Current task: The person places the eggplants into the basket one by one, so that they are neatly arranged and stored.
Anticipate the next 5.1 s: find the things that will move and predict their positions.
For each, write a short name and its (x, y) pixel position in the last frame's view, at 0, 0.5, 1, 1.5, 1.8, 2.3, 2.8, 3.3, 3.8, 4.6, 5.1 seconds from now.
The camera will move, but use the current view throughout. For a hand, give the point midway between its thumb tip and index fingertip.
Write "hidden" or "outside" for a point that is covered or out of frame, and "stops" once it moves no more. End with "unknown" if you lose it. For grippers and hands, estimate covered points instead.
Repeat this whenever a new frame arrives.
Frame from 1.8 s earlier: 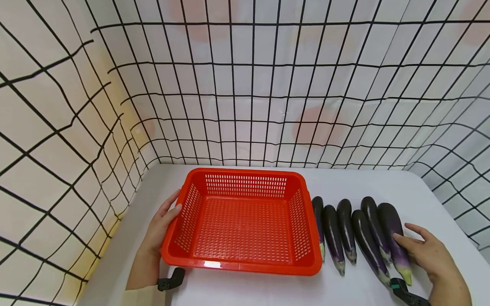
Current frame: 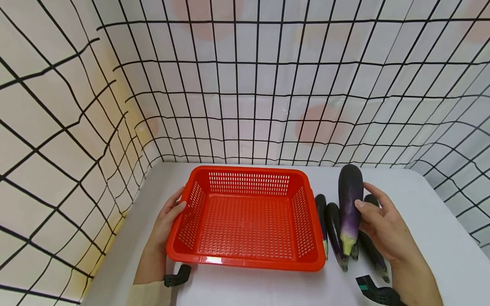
large purple eggplant with green stem: (350, 207) (301, 196) (274, 188) (254, 186) (238, 189) (221, 198) (208, 213) stops
right hand: (362, 193) (312, 178) (284, 170) (261, 168) (244, 171) (226, 182) (215, 194) (214, 199) (215, 199) (236, 181) (255, 184)

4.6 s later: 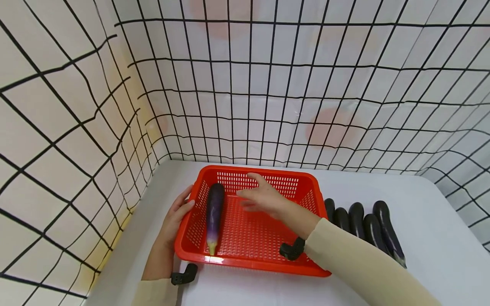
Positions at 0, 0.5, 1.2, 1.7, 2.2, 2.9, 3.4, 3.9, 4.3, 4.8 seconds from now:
slender dark eggplant: (387, 232) (387, 232) (387, 232) (387, 232) (387, 232) (390, 233) (391, 235) (392, 230) (391, 223) (374, 217)
right hand: (245, 182) (265, 186) (340, 194) (391, 205) (395, 219) (393, 223) (395, 224) (400, 219) (401, 212) (382, 205)

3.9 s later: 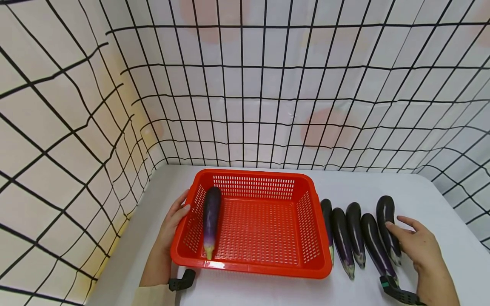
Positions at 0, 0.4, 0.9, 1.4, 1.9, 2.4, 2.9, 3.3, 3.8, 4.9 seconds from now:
slender dark eggplant: (387, 229) (386, 222) (368, 217) (343, 217) (323, 211) (300, 205) (289, 189) (261, 191) (238, 207) (227, 221)
right hand: (397, 218) (397, 211) (377, 204) (351, 201) (329, 195) (307, 189) (295, 174) (267, 177) (244, 190) (233, 204)

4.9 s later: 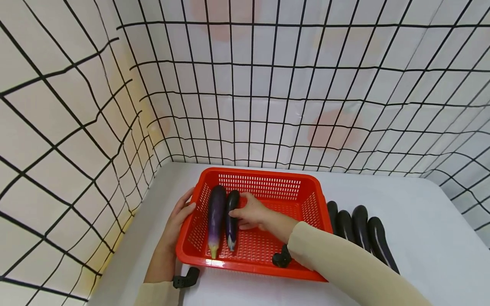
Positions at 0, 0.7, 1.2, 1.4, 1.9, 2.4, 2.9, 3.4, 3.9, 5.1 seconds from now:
long curved dark eggplant: (381, 243) (381, 243) (381, 243) (381, 243) (381, 243) (381, 243) (381, 243) (381, 243) (381, 243) (399, 259)
right hand: (238, 203) (238, 205) (243, 197) (244, 193) (252, 175) (285, 179) (336, 185) (384, 200) (388, 221) (385, 227)

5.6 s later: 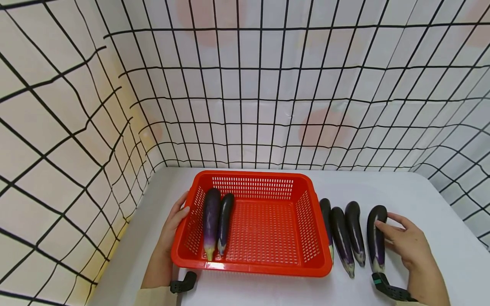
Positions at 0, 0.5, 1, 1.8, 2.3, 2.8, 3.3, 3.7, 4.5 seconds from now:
long curved dark eggplant: (375, 238) (378, 226) (362, 218) (306, 195) (271, 195) (247, 198) (237, 214) (236, 217) (237, 221)
right hand: (385, 216) (389, 205) (374, 193) (314, 170) (278, 171) (253, 177) (244, 194) (244, 196) (247, 197)

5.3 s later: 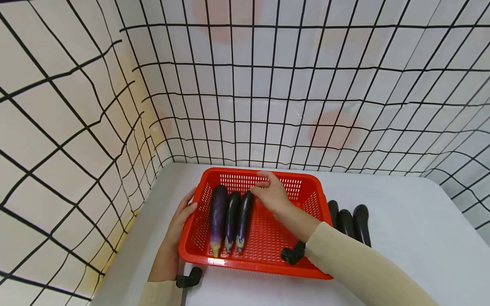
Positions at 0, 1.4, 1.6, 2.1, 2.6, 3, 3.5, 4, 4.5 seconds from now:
short dark eggplant: (362, 225) (362, 225) (362, 225) (362, 225) (362, 225) (378, 238) (380, 240) (382, 240) (386, 238)
right hand: (257, 180) (356, 188) (366, 194) (376, 211) (374, 215) (372, 215) (371, 215) (371, 216) (377, 215)

